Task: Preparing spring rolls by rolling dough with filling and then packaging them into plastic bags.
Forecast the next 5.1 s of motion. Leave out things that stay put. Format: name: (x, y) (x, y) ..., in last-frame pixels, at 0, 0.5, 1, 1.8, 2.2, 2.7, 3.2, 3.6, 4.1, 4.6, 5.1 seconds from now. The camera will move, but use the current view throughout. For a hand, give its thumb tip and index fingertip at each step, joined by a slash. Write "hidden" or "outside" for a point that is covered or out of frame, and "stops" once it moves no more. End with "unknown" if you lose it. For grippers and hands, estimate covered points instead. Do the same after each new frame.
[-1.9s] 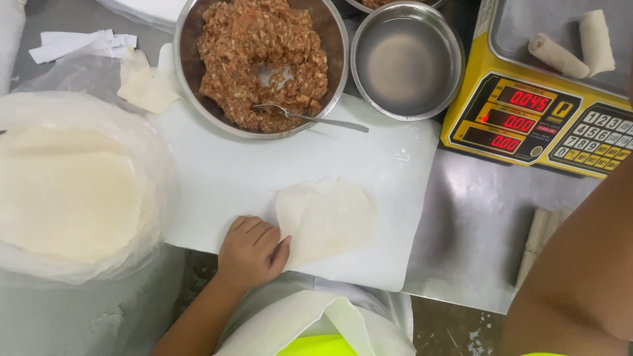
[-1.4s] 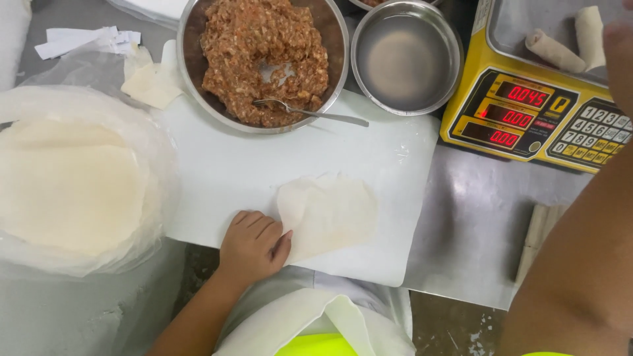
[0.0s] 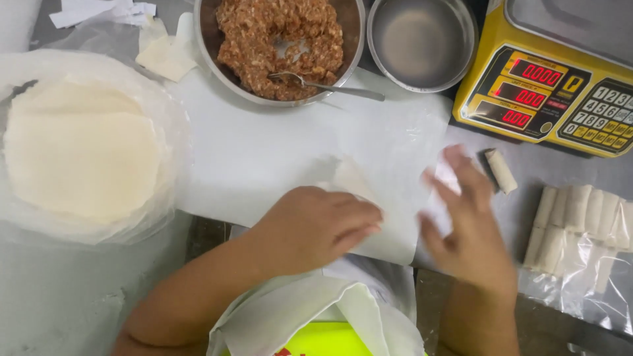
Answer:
thin spring roll wrapper: (352, 186) (358, 229) (366, 206) (340, 187) (340, 187) (340, 187) (337, 190) (338, 193) (341, 187) stops
metal fork: (325, 87) (325, 87) (325, 87) (325, 87) (325, 87) (325, 87) (325, 87) (325, 87) (325, 86) (324, 31) (371, 123)
left hand: (367, 230)/(367, 224) (363, 252)/(344, 255) (323, 196)/(341, 183) (326, 235)/(329, 238) (324, 235)/(328, 239) (329, 240)/(339, 235) (329, 242)/(343, 231) (328, 251)/(346, 232) (326, 257)/(345, 234) (331, 255)/(345, 234) (326, 237)/(332, 233)
right hand: (430, 211)/(431, 175) (377, 276)/(363, 226) (425, 203)/(417, 199) (406, 177)/(396, 160) (397, 70)/(398, 57) (374, 164)/(369, 132) (331, 170)/(323, 136) (336, 162)/(330, 129) (367, 97)/(345, 85) (347, 53)/(335, 29) (392, 129)/(382, 132)

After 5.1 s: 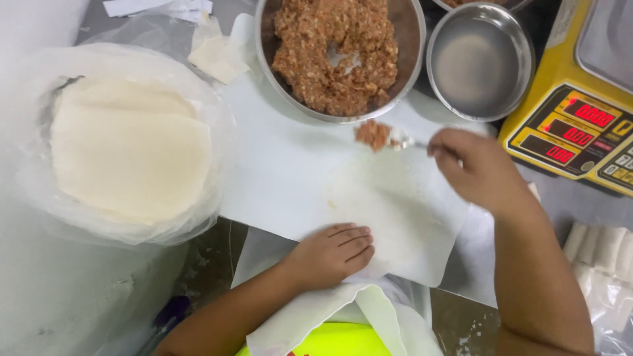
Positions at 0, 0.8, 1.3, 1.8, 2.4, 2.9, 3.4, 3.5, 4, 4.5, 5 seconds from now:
thin spring roll wrapper: (380, 208) (380, 208) (380, 208) (380, 208) (379, 193) (375, 194) (373, 196) (375, 196) (376, 195) (379, 196) (385, 186)
metal fork: (421, 145) (421, 251) (422, 251) (378, 102) (385, 109) stops
left hand: (362, 254)/(368, 250) (352, 249)/(354, 264) (354, 247)/(356, 262) (347, 248)/(350, 256) (376, 237)/(376, 218) (365, 245)/(365, 234) (345, 235)/(348, 227) (339, 236)/(350, 224) (346, 241)/(352, 220) (356, 227)/(364, 220) (368, 233)/(379, 225)
right hand: (443, 154)/(432, 155) (441, 251)/(465, 267) (437, 250)/(459, 261) (413, 128)/(400, 105) (381, 238)/(377, 219) (373, 246)/(374, 238) (396, 244)/(395, 228) (405, 245)/(398, 224) (402, 249)/(399, 218) (415, 238)/(412, 233) (385, 236)/(377, 228)

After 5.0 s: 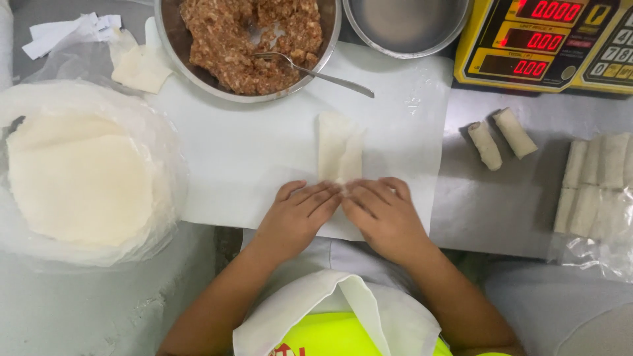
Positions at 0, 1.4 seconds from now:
left hand: (331, 206)/(341, 195) (322, 200)/(326, 205)
right hand: (352, 205)/(341, 200) (396, 47)/(398, 22)

